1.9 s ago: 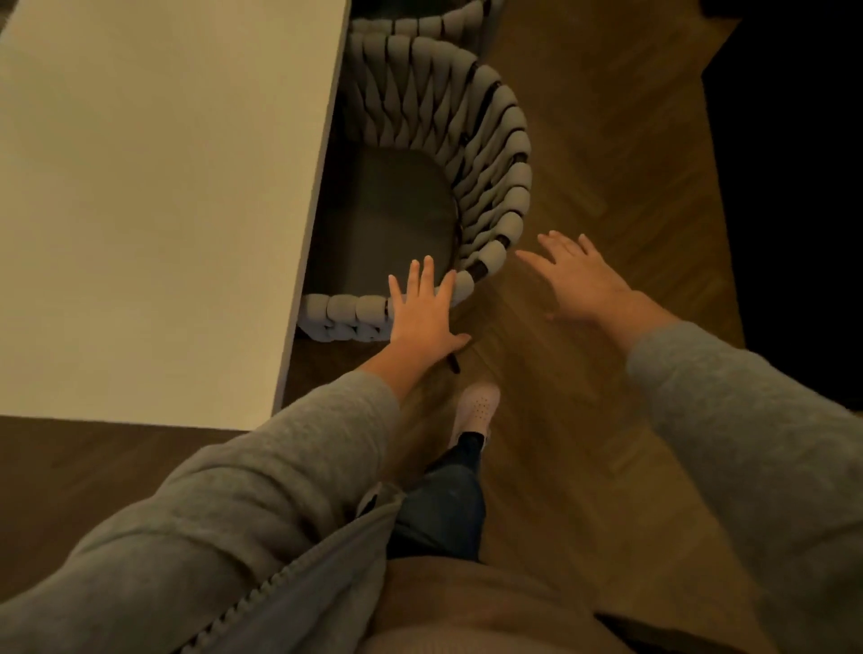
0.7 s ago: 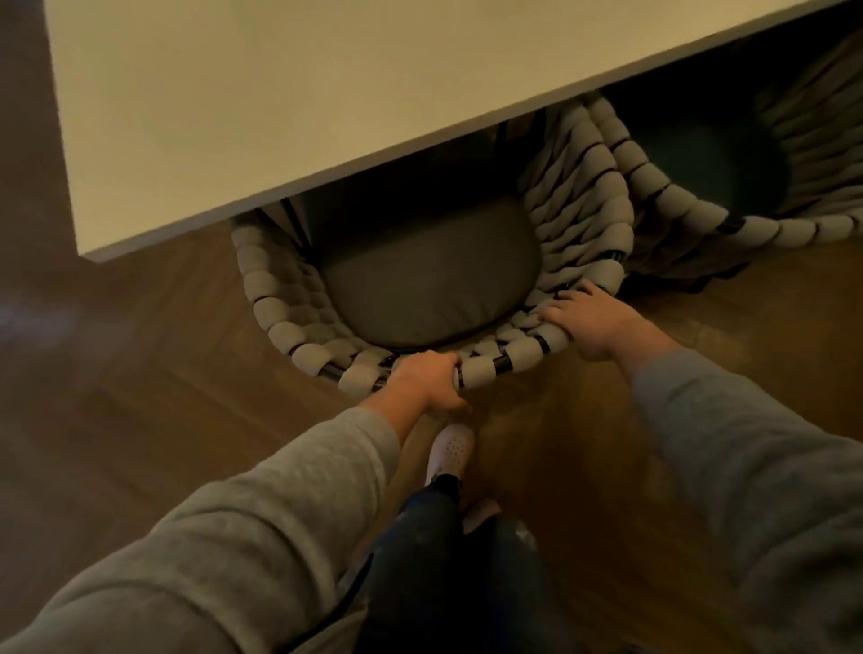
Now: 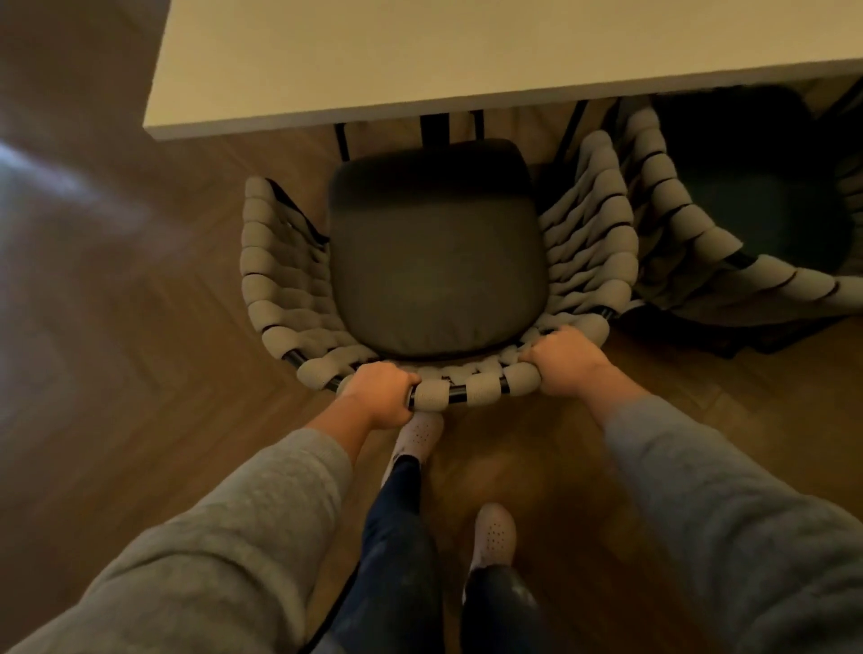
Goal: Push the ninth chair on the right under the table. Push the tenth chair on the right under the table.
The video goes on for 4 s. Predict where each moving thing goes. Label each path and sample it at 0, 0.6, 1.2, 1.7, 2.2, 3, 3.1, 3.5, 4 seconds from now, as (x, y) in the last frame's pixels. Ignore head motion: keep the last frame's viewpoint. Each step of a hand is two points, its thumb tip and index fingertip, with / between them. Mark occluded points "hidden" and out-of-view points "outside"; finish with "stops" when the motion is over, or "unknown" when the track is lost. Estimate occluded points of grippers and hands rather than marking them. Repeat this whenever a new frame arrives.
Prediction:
woven chair with grey cushion: (440, 276) (411, 262) (400, 253) (393, 244) (395, 247) (360, 241) stops
woven chair with green cushion: (755, 216) (755, 216) (755, 216) (755, 216) (755, 216) (755, 216) (755, 216) (755, 216) (781, 207)
left hand: (416, 403)/(421, 388) (374, 375)/(380, 362) (353, 350)/(361, 340) (344, 333)/(349, 324) (343, 337)/(350, 323) (555, 291)/(551, 248) (615, 297)/(613, 248) (799, 329)/(804, 264) (829, 311)/(817, 283)
right hand: (533, 376)/(521, 367) (485, 354)/(473, 346) (463, 334)/(453, 326) (452, 321)/(442, 315) (448, 322)/(437, 311) (637, 293)/(644, 221) (715, 305)/(711, 234) outside outside

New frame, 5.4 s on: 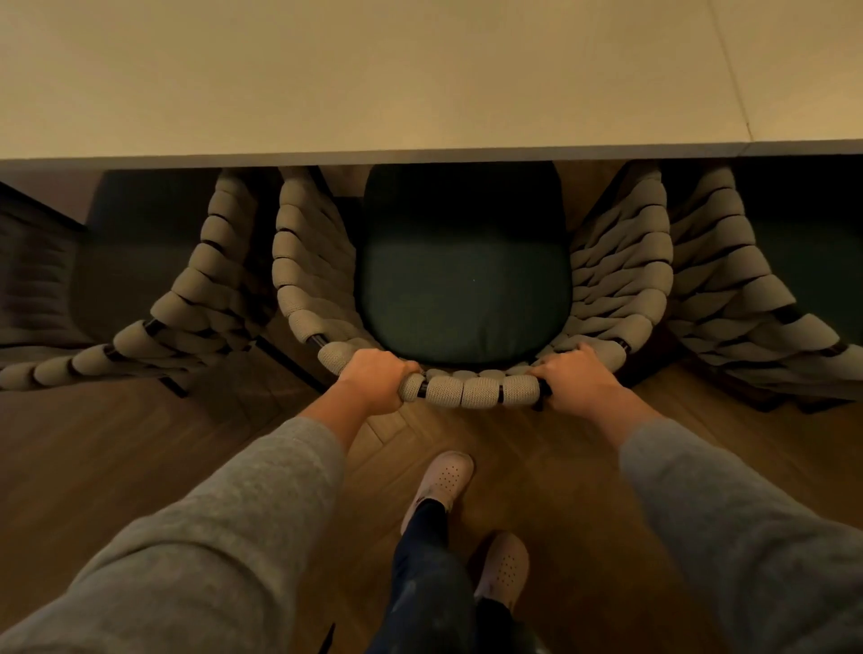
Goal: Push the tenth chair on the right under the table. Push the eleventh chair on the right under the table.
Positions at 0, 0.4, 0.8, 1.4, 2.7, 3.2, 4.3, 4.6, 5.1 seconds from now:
woven chair with green cushion: (468, 281) (464, 280) (459, 284) (444, 278) stops
left hand: (407, 388)/(417, 374) (399, 378)/(414, 366) (429, 400)/(418, 362) (779, 400)/(779, 347) outside outside outside outside outside
right hand: (537, 393)/(518, 369) (534, 386)/(515, 365) (520, 400)/(515, 329) outside outside outside outside outside outside

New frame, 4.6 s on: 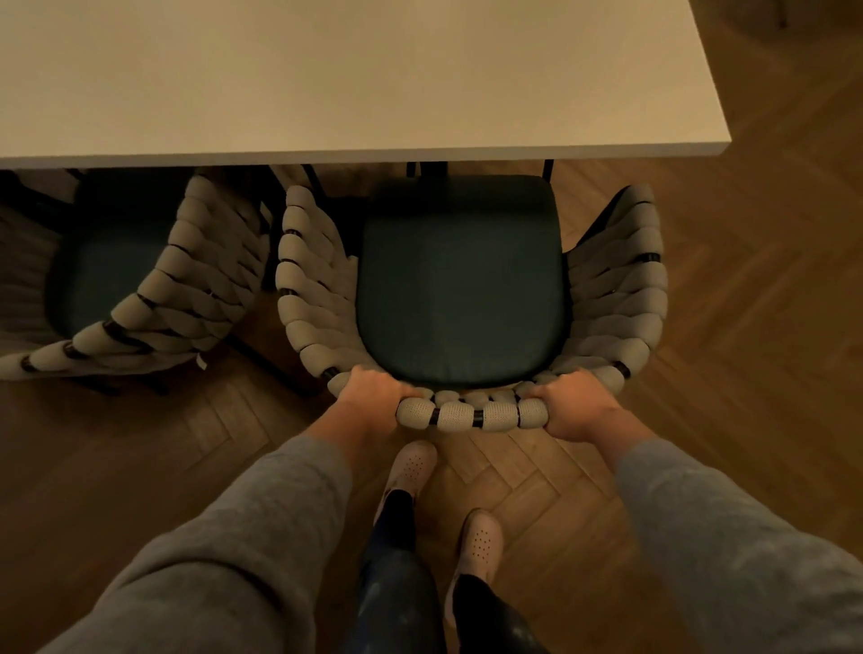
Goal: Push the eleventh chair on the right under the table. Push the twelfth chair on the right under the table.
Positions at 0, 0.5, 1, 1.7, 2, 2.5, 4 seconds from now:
woven chair with green cushion: (128, 276) (128, 276) (128, 276) (128, 276) (128, 276) (128, 276) (157, 279)
woven chair with green cushion: (467, 299) (479, 274) (481, 269) (508, 260) stops
left hand: (401, 412)/(423, 390) (421, 365)/(445, 344) (421, 357)/(443, 334) (261, 400)/(259, 343) (65, 433)/(54, 369) outside outside
right hand: (535, 413)/(517, 395) (555, 365)/(533, 353) (556, 359)/(534, 347) (335, 372)/(345, 305) (155, 383)/(151, 322) (50, 379)/(46, 312) (90, 375)/(98, 367)

